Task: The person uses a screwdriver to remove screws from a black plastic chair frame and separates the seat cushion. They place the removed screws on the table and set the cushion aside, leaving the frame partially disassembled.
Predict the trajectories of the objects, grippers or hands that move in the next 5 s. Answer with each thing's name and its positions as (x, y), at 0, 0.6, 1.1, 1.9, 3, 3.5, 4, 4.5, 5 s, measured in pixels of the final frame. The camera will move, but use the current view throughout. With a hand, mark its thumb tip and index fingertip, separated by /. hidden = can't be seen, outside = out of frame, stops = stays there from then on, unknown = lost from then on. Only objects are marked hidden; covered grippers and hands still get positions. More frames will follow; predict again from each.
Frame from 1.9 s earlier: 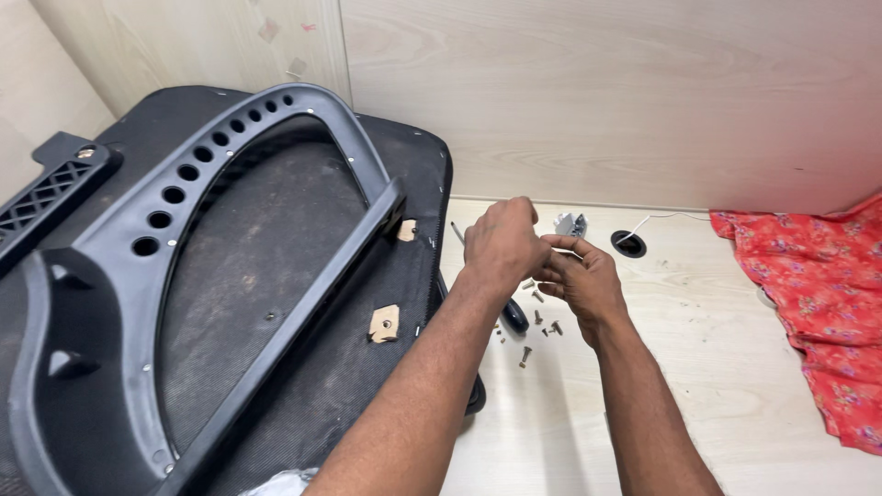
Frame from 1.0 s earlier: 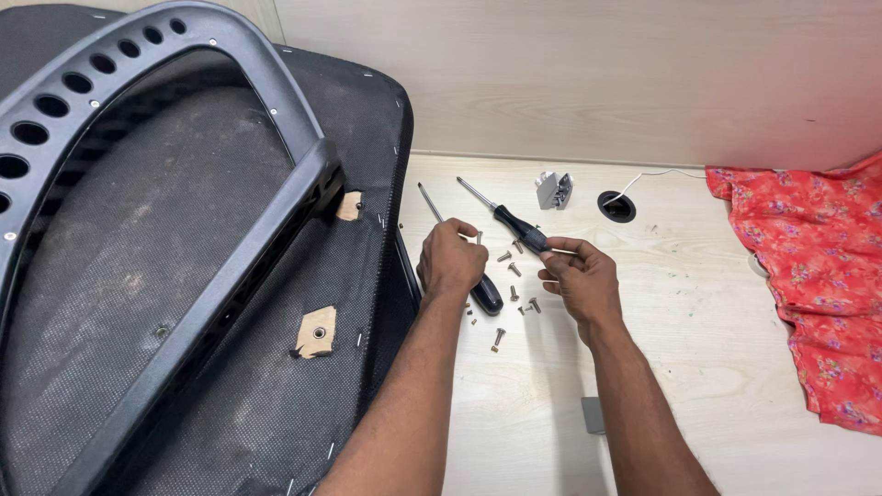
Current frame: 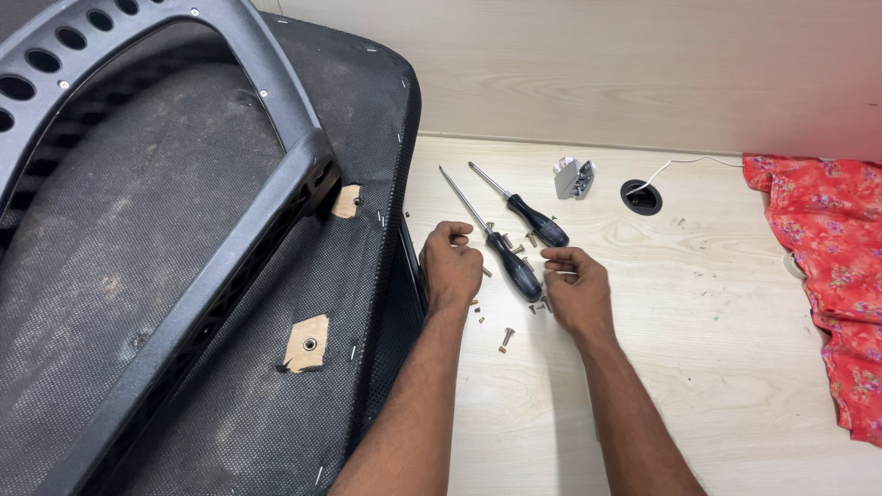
black plastic chair armrest: (200, 303) (200, 303) (200, 303) (200, 303) (332, 294) (400, 308) (490, 277) (527, 254) (635, 118)
left hand: (467, 259)/(467, 233) (489, 262)/(468, 243) (506, 264)/(495, 243) (466, 224)/(458, 201) (87, 217)/(82, 236) (139, 314)/(175, 343) outside/(308, 487) outside/(447, 406) unknown
right hand: (548, 276)/(545, 258) (579, 301)/(577, 281) (552, 281)/(557, 266) (464, 223)/(465, 203) (90, 292)/(162, 256) (220, 288)/(220, 311) (437, 319)/(411, 337) (568, 338)/(559, 313) (614, 351)/(555, 300)

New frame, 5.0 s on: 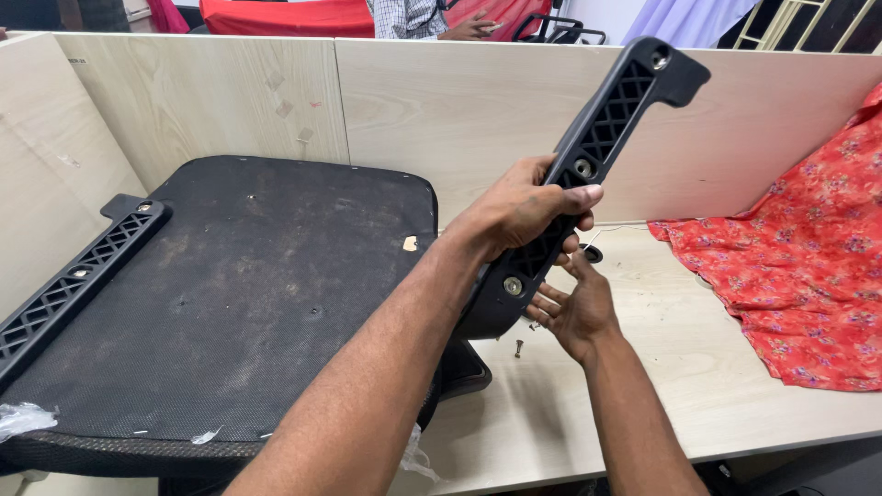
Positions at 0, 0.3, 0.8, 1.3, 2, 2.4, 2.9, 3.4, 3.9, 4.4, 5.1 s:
black plastic chair armrest: (572, 186) (544, 215) (494, 236) (464, 266) (426, 280) (437, 285) (429, 318) (424, 337) (409, 329) (408, 341) (405, 354)
left hand: (599, 191)/(587, 195) (567, 195)/(569, 202) (504, 186)/(521, 193) (482, 228)/(486, 234) (432, 238)/(434, 242) (441, 243)/(445, 252) (440, 276)/(442, 286) (458, 295)/(444, 308) (449, 284)/(434, 290) stops
right hand: (579, 250)/(555, 255) (531, 272)/(517, 275) (526, 281)/(513, 294) (501, 320)/(498, 331) (475, 332)/(474, 354) (461, 268)/(447, 294) (437, 300)/(426, 321) (450, 312)/(436, 314) (474, 300)/(463, 299) (526, 296)/(523, 292) (459, 294)/(444, 311)

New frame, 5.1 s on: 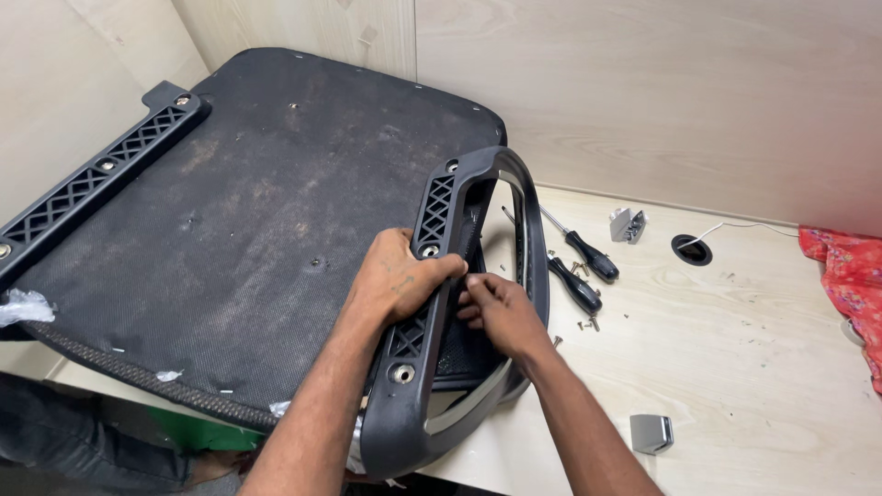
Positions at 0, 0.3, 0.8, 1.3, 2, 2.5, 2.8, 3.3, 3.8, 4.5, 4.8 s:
black plastic chair armrest: (425, 310) (441, 305) (441, 322) (440, 321) (429, 313) (427, 290) (427, 286) (428, 284) (429, 281) (439, 288) (457, 302)
left hand: (455, 267)/(435, 264) (463, 263)/(431, 267) (468, 262)/(413, 269) (437, 257)/(408, 263) (450, 262)/(434, 268) (452, 241)/(442, 252) (454, 243)/(443, 254) (456, 240)/(444, 252) (474, 239)/(478, 226) (488, 226)/(484, 236) (492, 225)/(483, 237)
right hand: (476, 274)/(459, 287) (474, 255)/(431, 276) (419, 313)/(420, 316) (420, 294)/(423, 317) (495, 321)/(497, 304) (492, 318)/(512, 303) (490, 312)/(519, 304) (491, 305)/(519, 302) (497, 259)/(497, 251) (493, 297)/(496, 294) (474, 291)/(475, 285)

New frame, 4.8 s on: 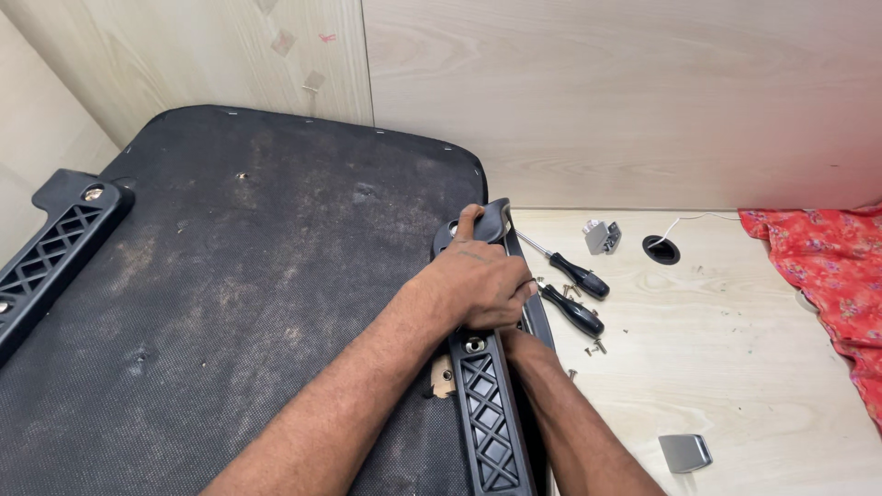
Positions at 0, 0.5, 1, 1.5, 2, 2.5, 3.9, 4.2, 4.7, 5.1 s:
black plastic chair armrest: (480, 361) (482, 358) (482, 355) (485, 351) (494, 351) (495, 350) (487, 355) (483, 354) (477, 352) (461, 356)
left hand: (527, 286)/(510, 295) (525, 284)/(508, 297) (518, 288)/(505, 294) (517, 290)/(508, 295) (518, 296)/(505, 301) (518, 296)/(506, 301) (509, 305)/(495, 310) (500, 311)/(487, 315) (498, 305)/(487, 309) (499, 290)/(486, 301)
right hand: (480, 335)/(477, 326) (482, 336)/(477, 324) (484, 335)/(478, 319) (489, 336)/(481, 316) (499, 350)/(490, 324) (528, 375)/(516, 342) (522, 365)/(509, 333) (492, 345)/(488, 317) (473, 317)/(482, 293) (492, 287)/(498, 288)

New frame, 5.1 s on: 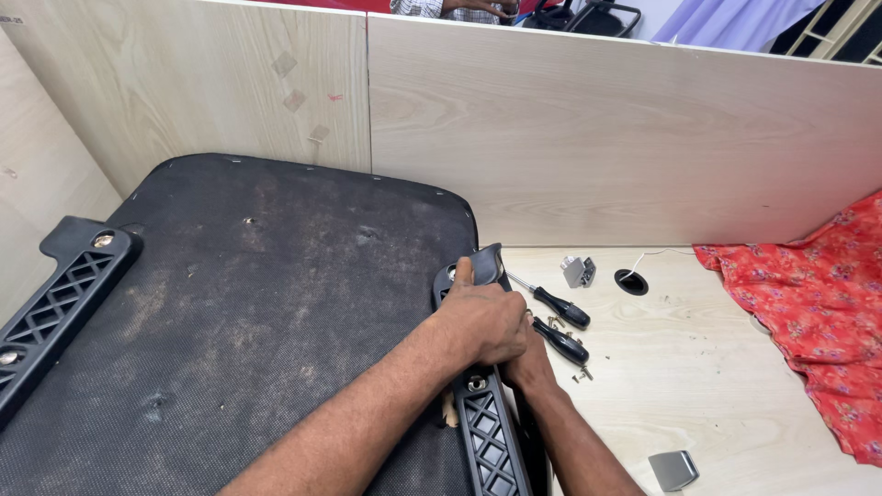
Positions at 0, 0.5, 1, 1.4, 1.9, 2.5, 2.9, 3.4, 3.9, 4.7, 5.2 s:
black plastic chair armrest: (480, 389) (488, 408) (491, 374) stops
long black-handled screwdriver: (544, 329) (544, 329) (544, 329) (544, 329) (544, 329) (544, 329) (544, 329) (544, 329) (560, 309) (680, 303) (717, 297)
short black-handled screwdriver: (544, 296) (544, 296) (544, 296) (544, 296) (544, 296) (544, 296) (544, 296) (544, 296) (558, 304) (651, 322) (671, 316)
left hand: (513, 323)/(499, 335) (541, 330)/(520, 320) (582, 333)/(561, 330) (590, 337)/(580, 349) (627, 365)/(605, 351) (649, 375)/(623, 358) (625, 351)/(597, 322) (611, 323)/(587, 319) (614, 323)/(590, 312) (702, 331)/(686, 326) (707, 331)/(692, 321)
right hand: (496, 322)/(499, 323) (571, 302)/(549, 323) (569, 323)/(579, 338) (598, 345)/(585, 359) (632, 369)/(622, 377) (647, 377)/(644, 367) (627, 332)/(628, 322) (606, 324)/(592, 311) (622, 311)/(617, 307) (707, 343)/(705, 338) (719, 338)/(715, 330)

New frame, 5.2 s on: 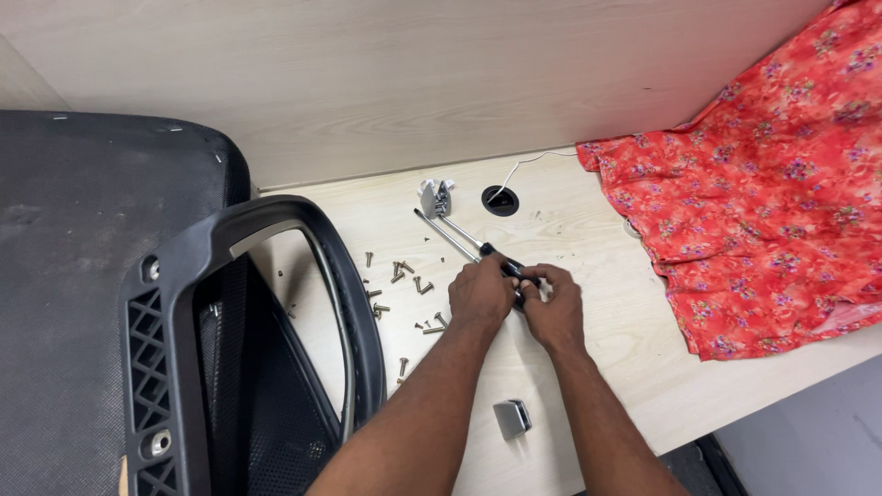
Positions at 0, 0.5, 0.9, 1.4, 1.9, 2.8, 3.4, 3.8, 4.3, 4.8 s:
metal bolt: hidden hidden hidden (440, 317) (428, 305) (457, 302) (414, 295) hidden hidden hidden
left hand: (513, 280)/(503, 265) (432, 331)/(432, 313) (417, 344)/(422, 329) (423, 333)/(417, 306) (414, 305)/(415, 295) (423, 309)/(438, 307) (363, 294)/(399, 288) (385, 276)/(399, 281) (326, 246)/(353, 249) (79, 196)/(142, 170)
right hand: (529, 283)/(526, 273) (460, 339)/(450, 317) (457, 335)/(443, 324) (464, 322)/(462, 315) (430, 288)/(433, 279) (456, 312)/(457, 299) (422, 297)/(421, 282) (419, 280)/(409, 281) (388, 253)/(363, 261) (243, 200)/(191, 214)

